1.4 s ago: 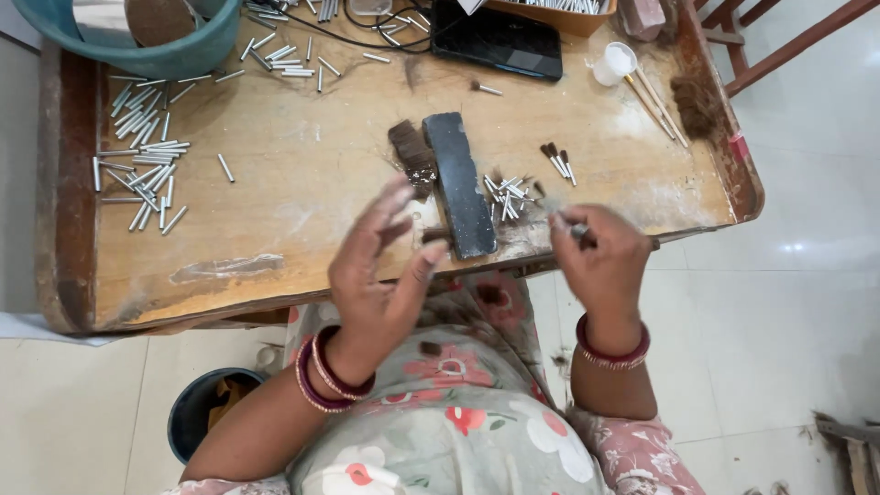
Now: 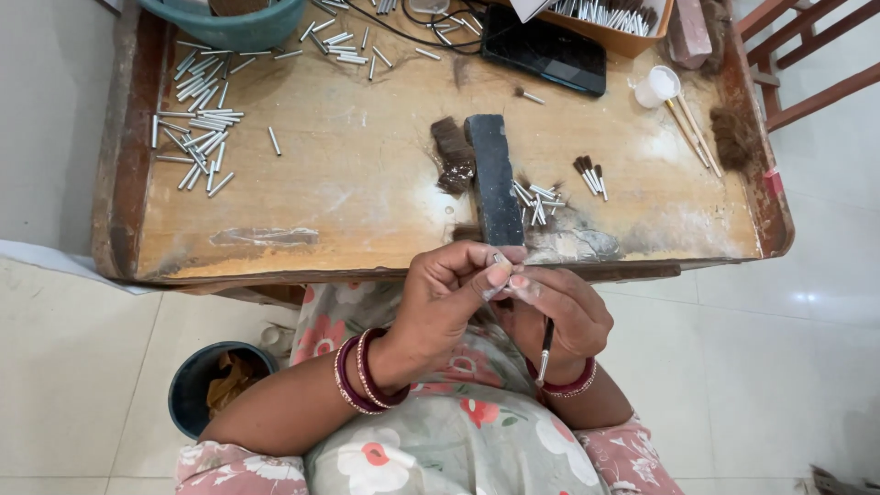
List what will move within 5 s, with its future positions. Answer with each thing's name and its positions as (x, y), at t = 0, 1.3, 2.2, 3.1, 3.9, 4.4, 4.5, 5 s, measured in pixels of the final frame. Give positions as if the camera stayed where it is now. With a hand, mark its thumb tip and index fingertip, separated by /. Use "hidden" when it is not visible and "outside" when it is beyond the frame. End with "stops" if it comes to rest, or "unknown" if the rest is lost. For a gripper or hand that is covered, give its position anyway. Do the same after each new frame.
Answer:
thin black-handled tool with metal tip: (547, 337) (565, 347) (570, 331) (582, 239) (535, 271) (572, 343) (575, 344) (562, 367)
metal ferrule with brown bristles: (500, 265) (499, 293) (520, 293) hidden hidden hidden hidden hidden
metal ferrule with brown bristles: hidden hidden hidden (545, 220) (485, 254) (511, 306) (510, 305) (508, 294)
left hand: (500, 270)/(510, 271) (505, 302)/(497, 285) (518, 310)/(518, 302) (476, 224)/(474, 207) (470, 248)/(469, 246) (499, 298)/(498, 291) (492, 291)/(496, 291) (513, 308)/(517, 308)
right hand: (516, 274)/(520, 280) (504, 307)/(515, 293) (522, 315)/(525, 307) (539, 217)/(578, 196) (522, 276)/(528, 265) (522, 318)/(529, 305) (521, 318)/(528, 306) (514, 328)/(523, 320)

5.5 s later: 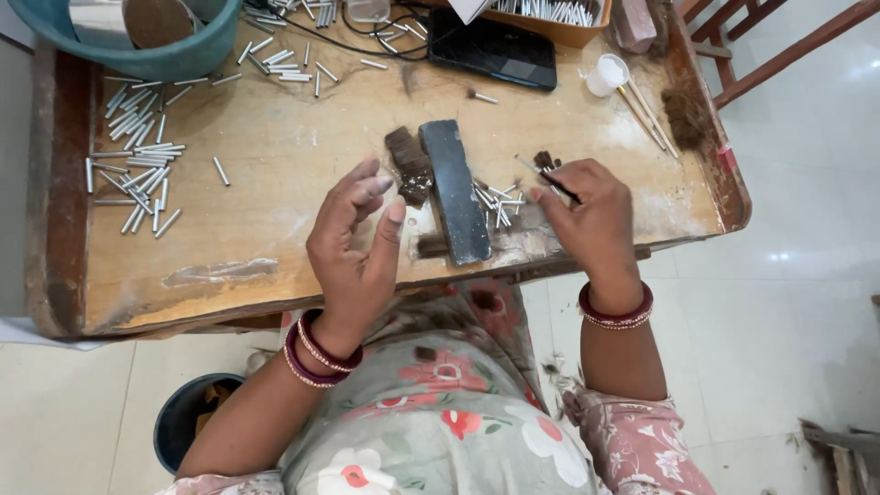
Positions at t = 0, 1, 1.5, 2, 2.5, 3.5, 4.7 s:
thin black-handled tool with metal tip: (558, 186) (513, 309) (520, 319) (509, 278) (491, 287) (514, 325) (533, 290)
metal ferrule with brown bristles: hidden (454, 260) (461, 275) (452, 277) (449, 280) (467, 307) (492, 280)
left hand: (395, 201)/(383, 175) (440, 262)/(444, 258) (457, 281)/(467, 277) (420, 267)/(422, 260) (419, 274)/(425, 265) (460, 309)/(457, 296) (458, 280)/(456, 256)
right hand: (536, 191)/(545, 177) (473, 293)/(487, 276) (480, 283)/(483, 283) (491, 289)/(498, 276) (486, 294)/(492, 283) (476, 318)/(483, 297) (499, 278)/(503, 271)

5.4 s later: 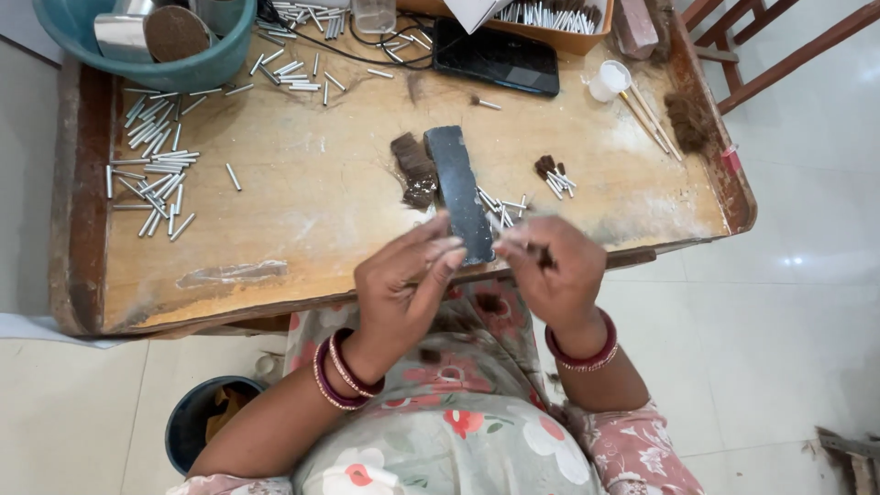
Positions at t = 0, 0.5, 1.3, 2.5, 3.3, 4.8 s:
thin black-handled tool with metal tip: (539, 254) (530, 339) (514, 284) (548, 351) (551, 207) (499, 283)
metal ferrule with brown bristles: (496, 230) (475, 289) (457, 276) (486, 317) hidden hidden
left hand: (454, 255)/(454, 239) (473, 287)/(486, 283) (430, 269)/(431, 267) (462, 317)/(470, 297) (391, 203)/(385, 186) (437, 267)/(436, 265)
right hand: (500, 242)/(514, 235) (487, 293)/(499, 294) (494, 291)/(499, 281) (497, 329)/(500, 316) (534, 203)/(542, 195) (496, 289)/(501, 280)

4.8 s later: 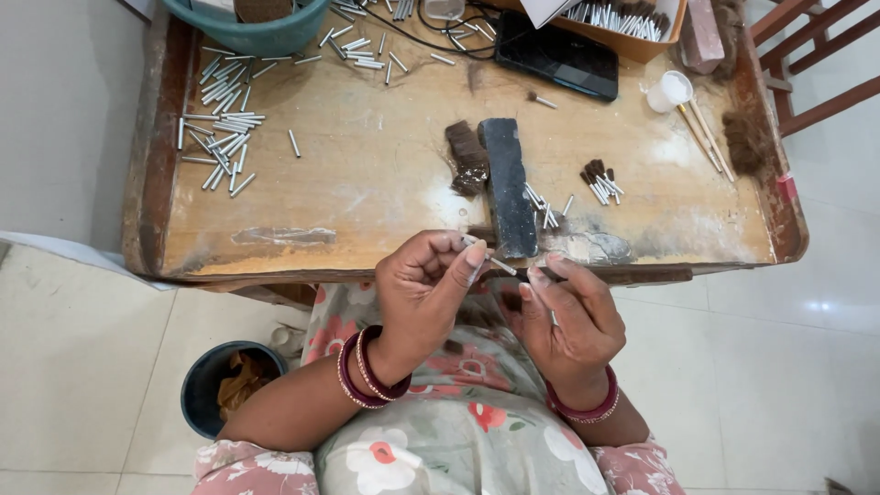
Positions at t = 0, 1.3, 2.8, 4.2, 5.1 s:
thin black-handled tool with metal tip: (533, 276) (566, 366) hidden (588, 336) (613, 226)
metal ferrule with brown bristles: (498, 263) (513, 287) hidden hidden hidden
metal ferrule with brown bristles: hidden hidden (513, 254) (532, 299) (578, 200)
left hand: (475, 253)/(473, 251) (520, 300)/(526, 297) (506, 261)/(511, 253) (517, 289)/(518, 292) (473, 211)/(463, 169)
right hand: (529, 282)/(537, 273) (526, 318)/(536, 312) (561, 289)/(562, 256) (543, 311)/(545, 300) (592, 216)/(598, 212)

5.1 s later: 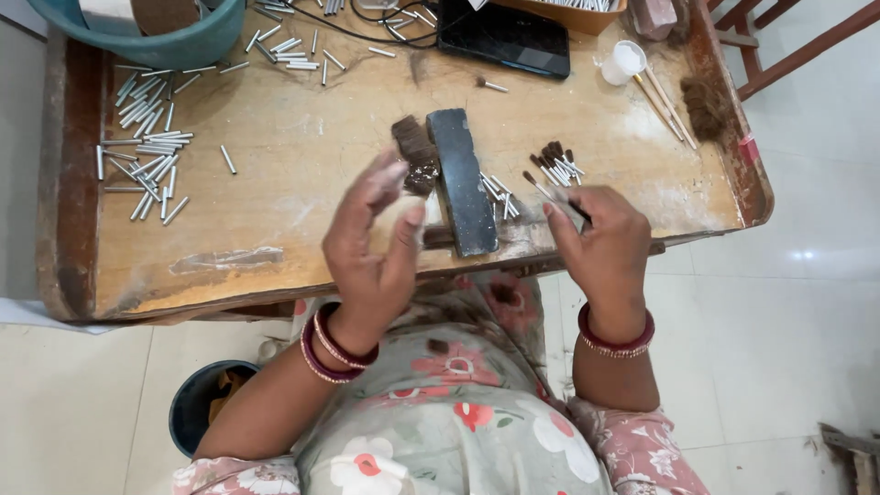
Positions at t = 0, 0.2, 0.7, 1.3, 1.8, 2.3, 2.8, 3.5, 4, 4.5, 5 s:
thin black-handled tool with metal tip: (577, 210) (530, 187) (531, 270) (514, 265) (511, 269) (528, 261) (553, 333) (564, 256) (501, 179) (530, 270) (499, 269)
metal ferrule with brown bristles: hidden hidden (480, 243) (467, 256) (474, 258) (465, 256) (486, 306) (520, 233) (523, 213) (526, 188) (526, 188)
metal ferrule with brown bristles: hidden hidden hidden hidden hidden hidden hidden hidden hidden (453, 238) (467, 258)
left hand: (425, 214)/(407, 171) (404, 200)/(392, 176) (476, 248)/(474, 232) (452, 248)/(451, 244) (452, 249)/(451, 246) (449, 257)/(446, 263) (463, 291)/(469, 292) (471, 246)/(456, 213) (415, 202)/(408, 190) (455, 251)/(457, 246) (446, 252)/(445, 250)
right hand: (555, 202)/(561, 197) (513, 185)/(520, 180) (493, 244)/(526, 222) (507, 270)/(513, 257) (510, 272)/(513, 259) (504, 274)/(513, 259) (501, 314)/(508, 301) (533, 241)/(539, 232) (494, 189)/(503, 178) (494, 271)/(513, 235) (496, 273)/(502, 261)

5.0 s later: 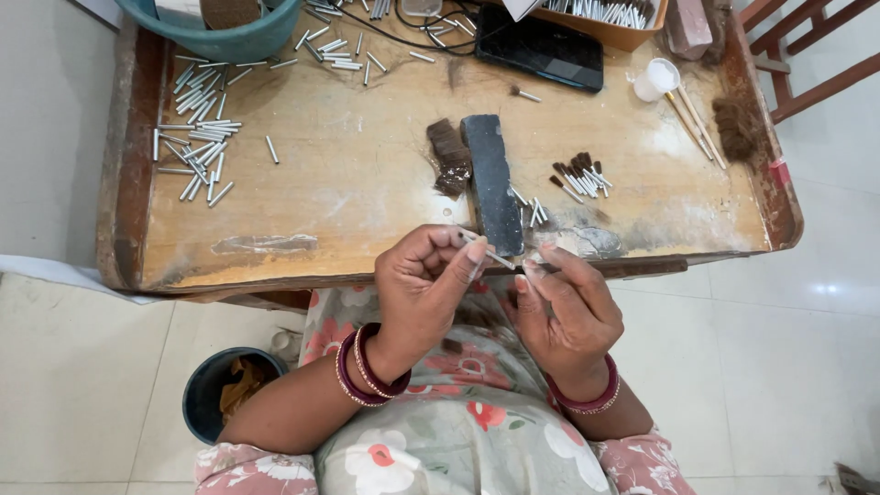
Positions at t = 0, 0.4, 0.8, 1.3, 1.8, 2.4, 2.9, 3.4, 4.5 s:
thin black-handled tool with metal tip: (528, 271) (563, 333) (583, 339) (578, 332) (543, 204) (562, 280) (535, 270) (542, 289) (579, 318)
metal ferrule with brown bristles: (496, 257) (506, 289) (517, 305) (521, 287) hidden hidden hidden hidden hidden
metal ferrule with brown bristles: hidden hidden hidden hidden hidden (521, 242) (508, 257) (508, 270) (529, 280)
left hand: (477, 250)/(475, 248) (500, 291)/(496, 285) (494, 285)/(500, 289) (521, 305)/(516, 302) (449, 205)/(441, 184) (511, 254)/(518, 243) (485, 248)/(487, 246) (480, 256)/(473, 264) (528, 297)/(542, 284)
right hand: (525, 274)/(532, 263) (520, 305)/(531, 289) (530, 317)/(535, 306) (534, 319)/(535, 306) (525, 208)/(530, 199) (513, 254)/(556, 237) (535, 272)/(543, 263) (513, 276)/(528, 264) (538, 301)/(541, 291)

